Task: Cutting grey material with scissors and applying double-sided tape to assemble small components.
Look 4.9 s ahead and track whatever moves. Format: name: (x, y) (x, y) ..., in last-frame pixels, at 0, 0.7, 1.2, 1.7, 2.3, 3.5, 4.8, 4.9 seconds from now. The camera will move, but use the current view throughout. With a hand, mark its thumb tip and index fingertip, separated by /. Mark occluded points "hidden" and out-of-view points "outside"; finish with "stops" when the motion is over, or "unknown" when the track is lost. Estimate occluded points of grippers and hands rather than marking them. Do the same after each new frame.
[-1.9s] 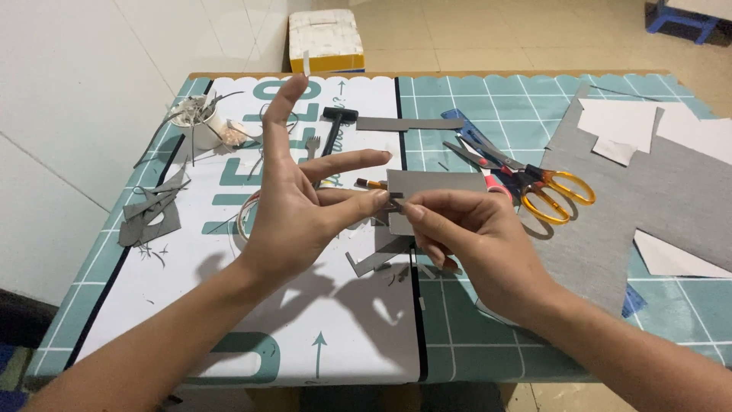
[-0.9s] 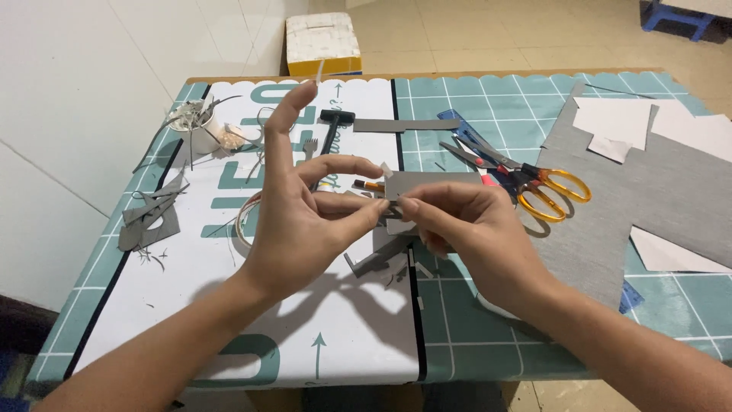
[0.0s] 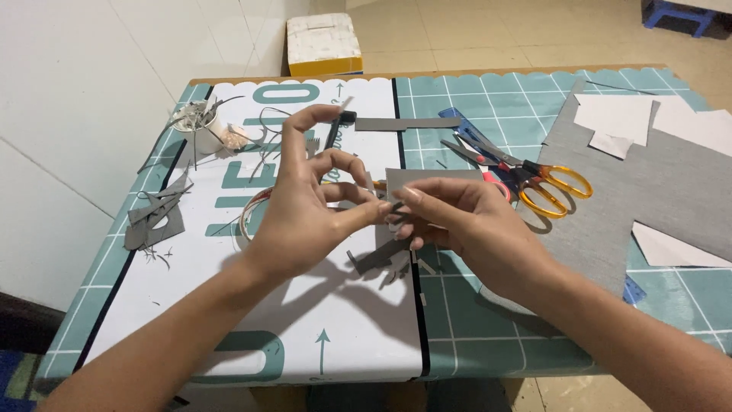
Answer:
small grey letter cutout: (396, 209) (391, 216) (390, 232) (390, 234) (389, 228) (388, 215) (393, 195) (392, 195)
small strip of double-sided tape: (345, 103) (368, 115) (383, 145) (384, 153) (370, 162) (373, 149) (373, 168) (372, 168)
small strip of double-sided tape: (369, 182) (382, 208) (385, 231) (385, 233) (385, 228) hidden hidden hidden
left hand: (389, 206)/(345, 121) (378, 212)/(364, 128) (383, 233)/(378, 158) (385, 235)/(379, 165) (382, 228)/(363, 171) (382, 213)/(363, 158) (389, 202)/(361, 173) (388, 204)/(362, 170)
right hand: (407, 195)/(387, 204) (404, 215)/(392, 218) (399, 228)/(386, 234) (397, 230)/(384, 238) (397, 225)/(382, 230) (396, 210)/(394, 223) (403, 205)/(396, 196) (406, 206)/(397, 197)

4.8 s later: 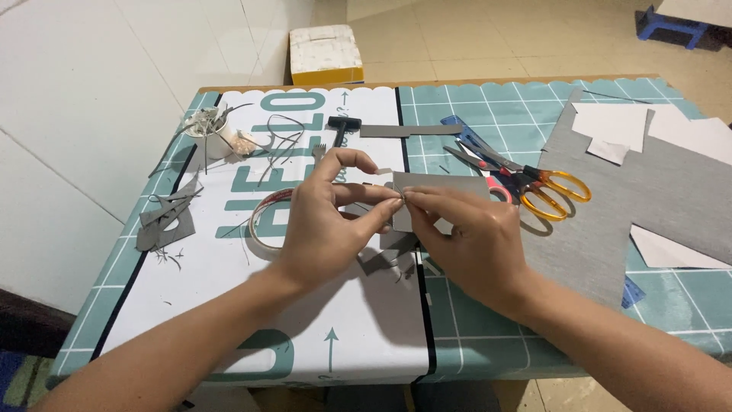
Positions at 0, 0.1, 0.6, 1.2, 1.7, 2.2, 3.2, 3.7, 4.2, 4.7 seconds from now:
small strip of double-sided tape: (384, 171) (383, 171) (367, 175) (374, 181) (369, 161) (360, 158) (360, 159) (362, 158) (389, 176) (398, 173)
left hand: (399, 203)/(373, 175) (398, 205)/(373, 172) (392, 203)/(359, 176) (395, 208)/(364, 177) (392, 194)/(361, 166) (388, 192)/(349, 164) (387, 196)/(351, 165) (387, 195)/(353, 163) (395, 203)/(376, 174) (392, 209)/(385, 174)
right hand: (412, 206)/(405, 197) (415, 207)/(407, 199) (411, 212)/(400, 202) (409, 204)/(397, 211) (412, 196)/(397, 206) (409, 199)/(396, 208) (407, 202)/(394, 203) (409, 202)/(397, 208) (410, 198)/(397, 200) (408, 210)/(394, 209)

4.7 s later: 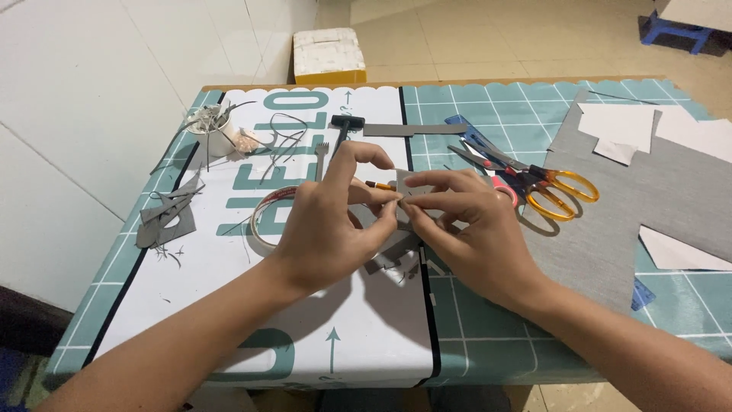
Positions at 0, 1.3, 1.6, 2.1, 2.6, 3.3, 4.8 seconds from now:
small grey letter cutout: (401, 201) (408, 188) (409, 184) (407, 187) (398, 207) (388, 193) (409, 200)
small strip of double-sided tape: (400, 172) hidden (410, 130) (370, 128) (374, 134) (356, 134) (385, 124)
left hand: (395, 208)/(387, 172) (405, 250)/(395, 192) (395, 223)/(405, 129) (398, 202)/(359, 132) (392, 204)/(369, 146) (380, 186)/(351, 147) (398, 197)/(380, 133)
right hand: (411, 209)/(396, 209) (424, 190)/(410, 198) (424, 185)/(410, 192) (422, 190)/(409, 198) (407, 211)/(397, 209) (420, 221)/(392, 191) (420, 200)/(415, 210)

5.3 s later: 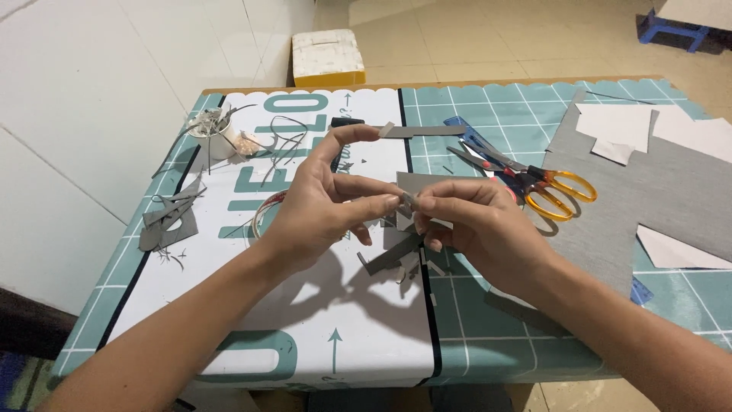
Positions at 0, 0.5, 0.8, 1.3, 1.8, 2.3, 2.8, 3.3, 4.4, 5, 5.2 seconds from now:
small grey letter cutout: (408, 203) (404, 209) (399, 217) (411, 193) (407, 197) (407, 194) (398, 213) (404, 197) (394, 212) (398, 220) (400, 225)
small strip of double-sided tape: (387, 129) (384, 137) (384, 153) (375, 118) (372, 134) (368, 133) (386, 152) (383, 156) (377, 166) (377, 171) (375, 174)
left hand: (396, 201)/(381, 140) (396, 205)/(379, 149) (394, 212)/(376, 160) (383, 183)/(370, 129) (396, 197)/(367, 145) (396, 191)/(362, 145) (392, 220)/(375, 158) (400, 206)/(371, 163) (380, 221)/(366, 171) (390, 226)/(371, 178) (391, 226)/(370, 181)
right hand: (420, 204)/(417, 213) (417, 212)/(408, 214) (408, 226)/(405, 224) (424, 196)/(415, 207) (419, 200)/(405, 218) (419, 201)/(408, 198) (408, 213)/(397, 215) (418, 195)/(407, 199) (404, 228)/(402, 211) (396, 239)/(402, 224) (402, 240)/(408, 230)

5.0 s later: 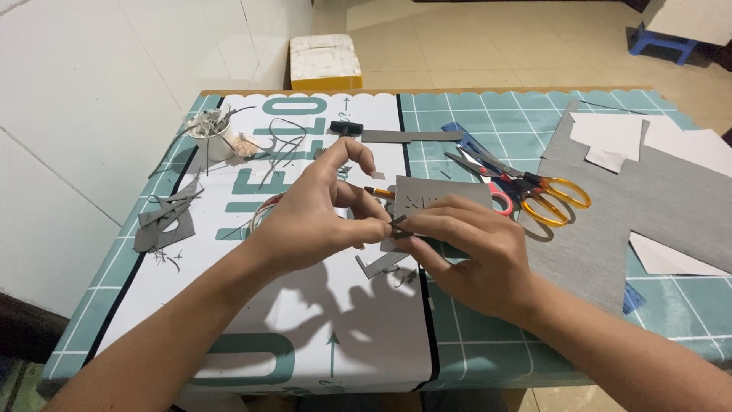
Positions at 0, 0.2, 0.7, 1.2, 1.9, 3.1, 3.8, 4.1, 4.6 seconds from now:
small grey letter cutout: (398, 224) (400, 229) (398, 222) (400, 213) (410, 204) (411, 207) (411, 209) (412, 208) (412, 200)
small strip of double-sided tape: (377, 175) (376, 178) (369, 174) (370, 169) (408, 199) (412, 203) (412, 205) (412, 205) (411, 198)
left hand: (390, 230)/(372, 182) (391, 230)/(370, 185) (392, 223)/(363, 180) (395, 219)/(361, 174) (402, 198)/(404, 199) (406, 203)/(406, 206) (403, 204)/(403, 211) (406, 204)/(405, 211) (392, 176)/(409, 203)
right hand: (396, 243)/(402, 228) (402, 244)/(408, 234) (401, 235)/(403, 223) (414, 213)/(400, 217) (418, 210)/(408, 207) (419, 211)/(405, 210) (418, 215)/(403, 209) (418, 204)/(401, 209) (424, 198)/(410, 195)

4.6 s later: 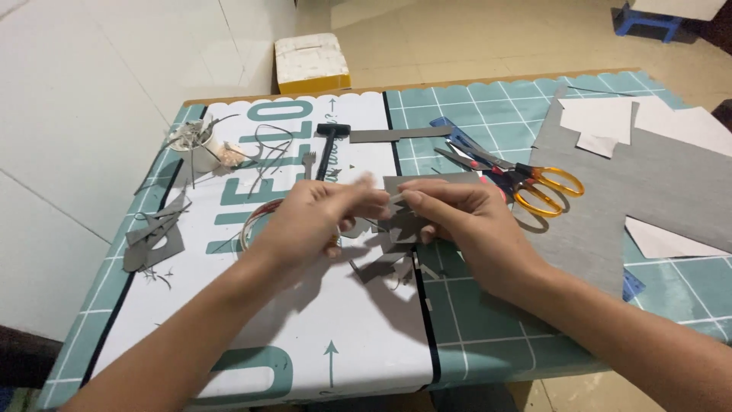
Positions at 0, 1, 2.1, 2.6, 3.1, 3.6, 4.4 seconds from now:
small grey letter cutout: (398, 200) (395, 205) (401, 200) (396, 208) (394, 213) (388, 221) (399, 194)
left hand: (374, 178)/(395, 204) (390, 205)/(391, 208) (392, 208)/(390, 201) (388, 217)/(392, 209) (383, 220)/(393, 218) (378, 224)/(384, 229) (362, 210)/(377, 168)
right hand: (410, 198)/(396, 195) (405, 210)/(392, 206) (407, 207)/(395, 204) (401, 216)/(388, 210) (397, 218)/(385, 216) (391, 224)/(382, 229) (406, 203)/(397, 206)

